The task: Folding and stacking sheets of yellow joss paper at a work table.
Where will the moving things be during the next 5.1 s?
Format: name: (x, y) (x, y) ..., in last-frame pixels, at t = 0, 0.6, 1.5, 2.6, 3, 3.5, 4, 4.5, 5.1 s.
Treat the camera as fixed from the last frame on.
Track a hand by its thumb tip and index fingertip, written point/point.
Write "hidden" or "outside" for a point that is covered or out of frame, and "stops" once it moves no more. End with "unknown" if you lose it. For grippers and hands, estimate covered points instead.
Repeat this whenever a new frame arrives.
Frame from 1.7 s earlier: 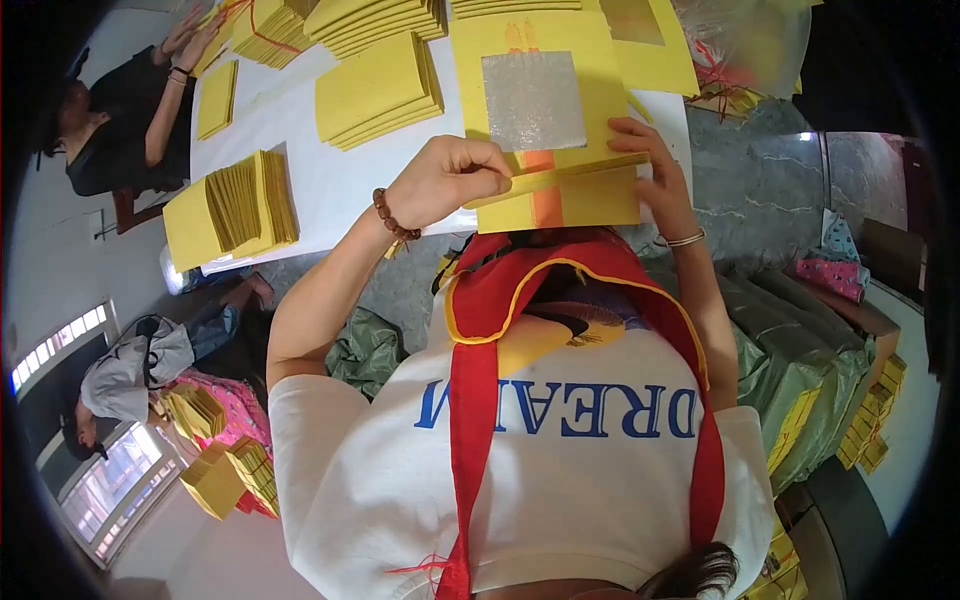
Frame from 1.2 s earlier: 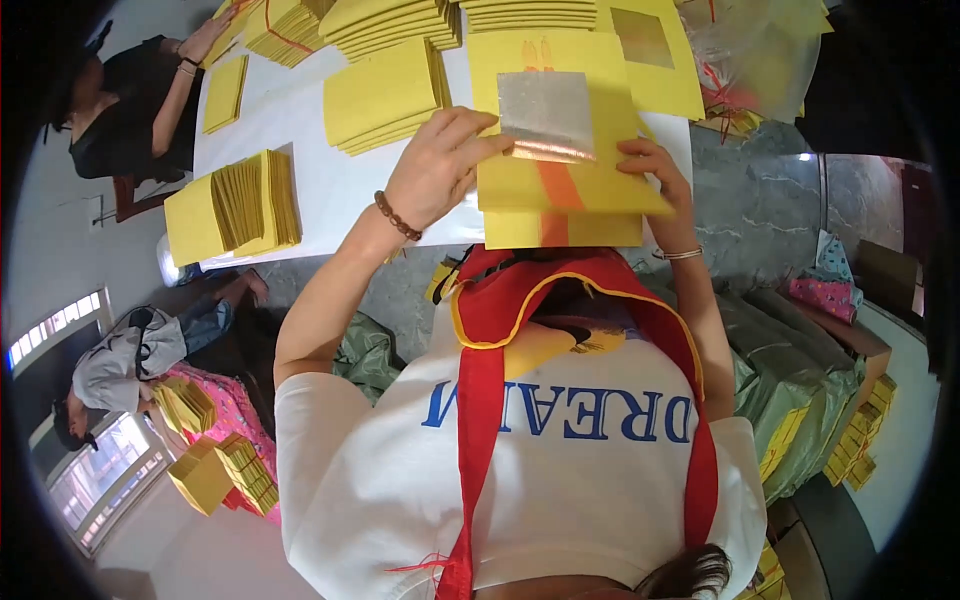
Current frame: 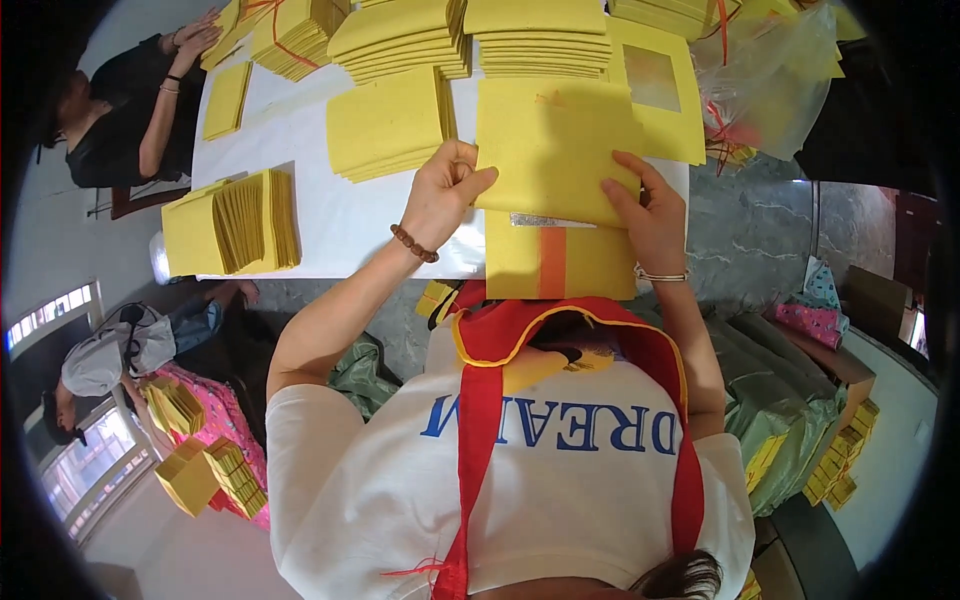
yellow joss paper with silver foil square: (555, 165) (556, 163) (562, 162) (547, 171) (409, 113) (389, 121) stops
left hand: (489, 174)/(478, 174) (486, 170)/(478, 143) (582, 219)/(599, 161) (552, 207)/(574, 162) (398, 146)/(416, 100) (380, 149)/(394, 114) (385, 165)/(394, 116) (444, 208)/(457, 147) (522, 289)/(538, 276)
right hand: (604, 183)/(613, 155) (605, 183)/(613, 156) (586, 204)/(613, 154) (608, 206)/(602, 140) (685, 184)/(677, 148) (634, 199)/(632, 173) (628, 207)/(632, 178) (601, 235)/(599, 213) (632, 216)/(601, 206)

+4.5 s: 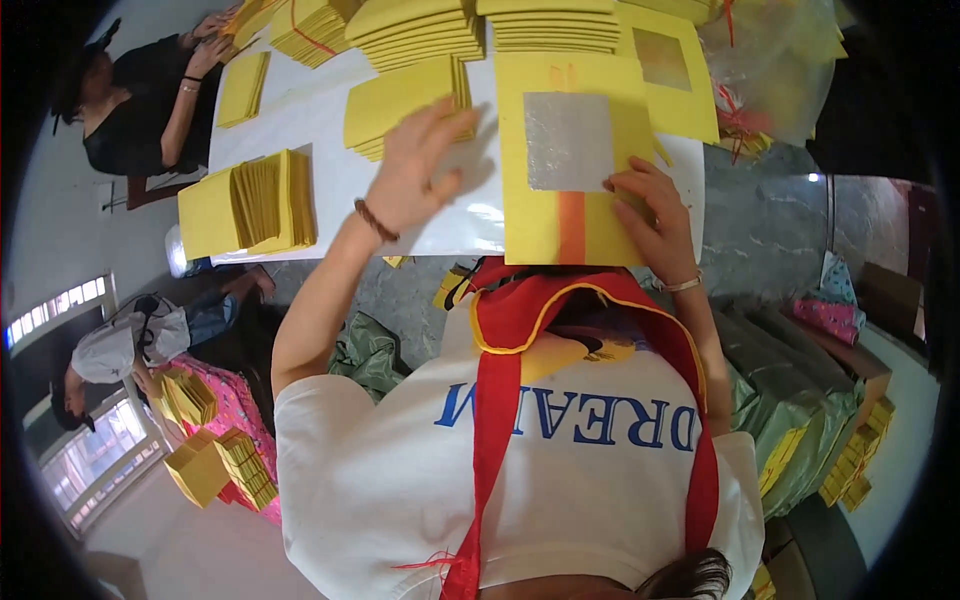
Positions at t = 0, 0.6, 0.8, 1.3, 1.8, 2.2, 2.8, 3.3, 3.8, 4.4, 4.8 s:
left hand: (460, 180)/(473, 119) (540, 257)/(556, 244) (541, 250)/(548, 242) (531, 220)/(532, 220) (531, 218)/(531, 218) (551, 257)/(570, 231) (540, 250)/(575, 233) (537, 256)/(592, 250) (534, 269)/(577, 230) (532, 208)/(532, 200) (513, 196)/(531, 155)
right hand: (619, 206)/(615, 183) (648, 184)/(617, 177) (668, 180)/(615, 174) (666, 225)/(613, 181) (613, 264)/(602, 192) unknown

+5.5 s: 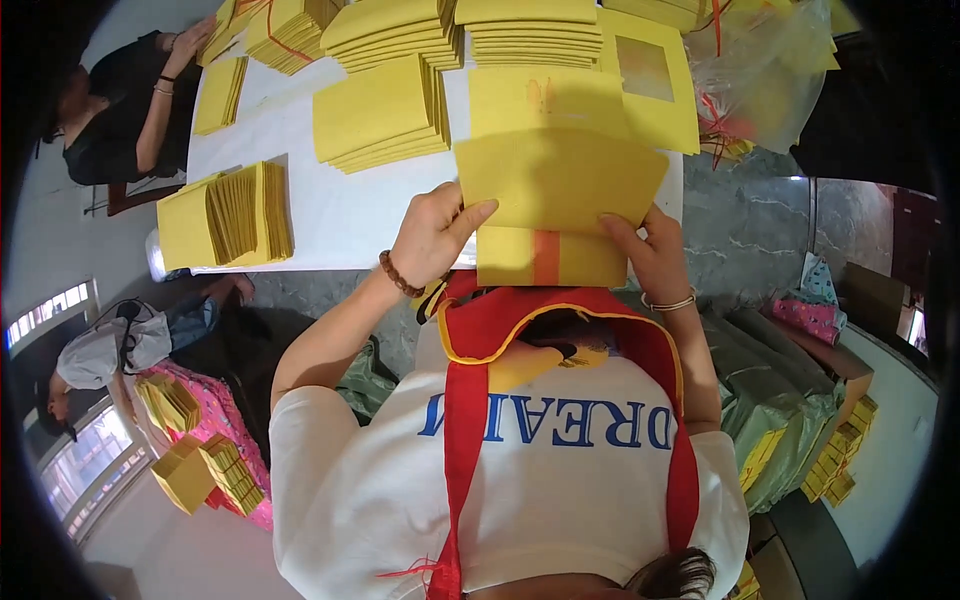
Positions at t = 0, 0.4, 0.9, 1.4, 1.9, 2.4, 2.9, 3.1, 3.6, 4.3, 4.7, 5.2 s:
yellow joss paper with silver foil square: (555, 180) (553, 167) (552, 169) (554, 169) (553, 169) (553, 172) (406, 97) (371, 98) (385, 107) (376, 105) stops
left hand: (490, 209)/(494, 196) (487, 180)/(462, 202) (490, 173)/(475, 179) (566, 208)/(573, 153) (563, 214)/(573, 154) (548, 226)/(581, 179) (401, 136)/(420, 87) (357, 126)/(373, 88) (368, 143)/(401, 105) (398, 158)/(417, 103) (513, 270)/(534, 252) (513, 245)/(511, 242)
right hand: (604, 226)/(604, 201) (601, 206)/(608, 169) (599, 195)/(607, 162) (599, 192)/(606, 161) (548, 259)/(567, 193) (582, 237)/(588, 185) (650, 217)/(642, 187) (634, 216)/(623, 197) (623, 216)/(616, 198) (598, 216)/(599, 197) (605, 210)/(600, 202) (638, 192)/(603, 203)

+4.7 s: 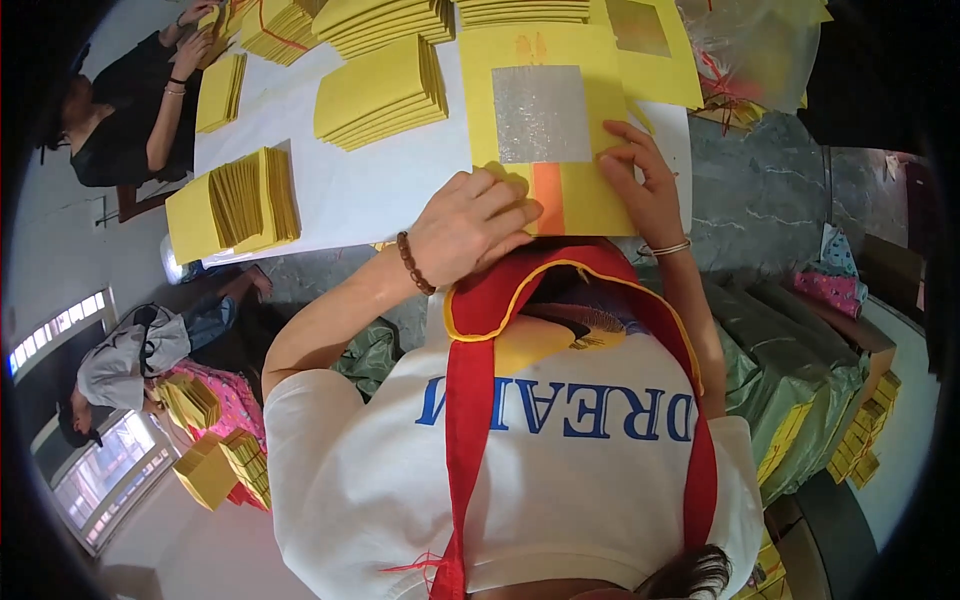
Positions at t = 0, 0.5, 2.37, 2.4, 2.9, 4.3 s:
left hand: (516, 229)/(536, 207) (513, 202)/(512, 200) (485, 138)/(462, 162) (485, 138)/(463, 161) (468, 132)/(454, 107) (553, 174)/(576, 122)
right hand: (608, 164)/(602, 157) (640, 142)/(606, 157) (597, 147)/(610, 104) (598, 145)/(611, 103) (596, 140)/(607, 107) (649, 177)/(628, 145)

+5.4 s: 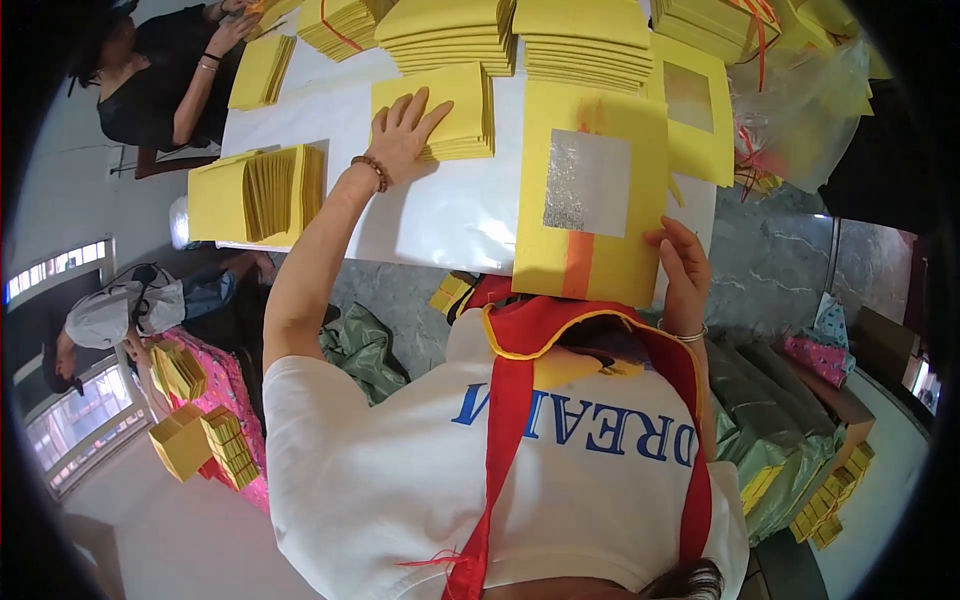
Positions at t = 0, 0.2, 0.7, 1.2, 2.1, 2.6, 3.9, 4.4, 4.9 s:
left hand: (423, 151)/(447, 103) (432, 161)/(449, 104) (437, 154)/(462, 102) (548, 286)/(570, 262) (550, 251)/(548, 251) (522, 227)/(556, 200) (534, 182)/(535, 188) (529, 179)/(503, 193) (603, 223)/(613, 170)
right hand: (663, 243)/(659, 218) (662, 240)/(659, 217) (636, 251)/(636, 228) (649, 244)/(637, 225) (660, 252)/(638, 225) (636, 248)/(648, 218) (629, 204)/(642, 170) stops

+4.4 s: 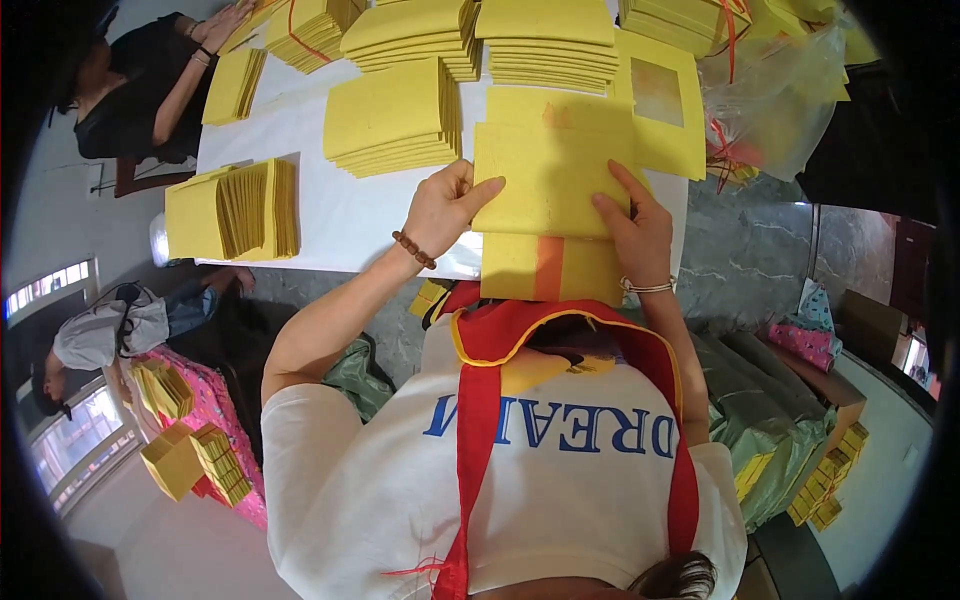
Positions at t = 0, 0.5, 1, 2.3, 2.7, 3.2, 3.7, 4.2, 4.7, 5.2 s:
yellow joss paper with silver foil square: (552, 180) (556, 180) (553, 180) (382, 97) (383, 106) (389, 111) (379, 112) stops
left hand: (495, 182)/(470, 198) (571, 222)/(578, 170) (568, 228)/(580, 175) (372, 130)/(393, 91) (372, 132)/(396, 100) (394, 162)/(403, 106) (396, 159)/(408, 105) (506, 289)/(537, 256) (511, 247)/(513, 239) (510, 257)/(511, 253)
right hand: (597, 198)/(610, 167) (596, 197)/(610, 165) (580, 258)/(593, 211) (670, 236)/(661, 221) (644, 238)/(636, 226) (639, 230)/(632, 216) (622, 241)/(625, 226) (624, 244)/(622, 222) (619, 261)/(618, 228) (605, 261)/(617, 227)

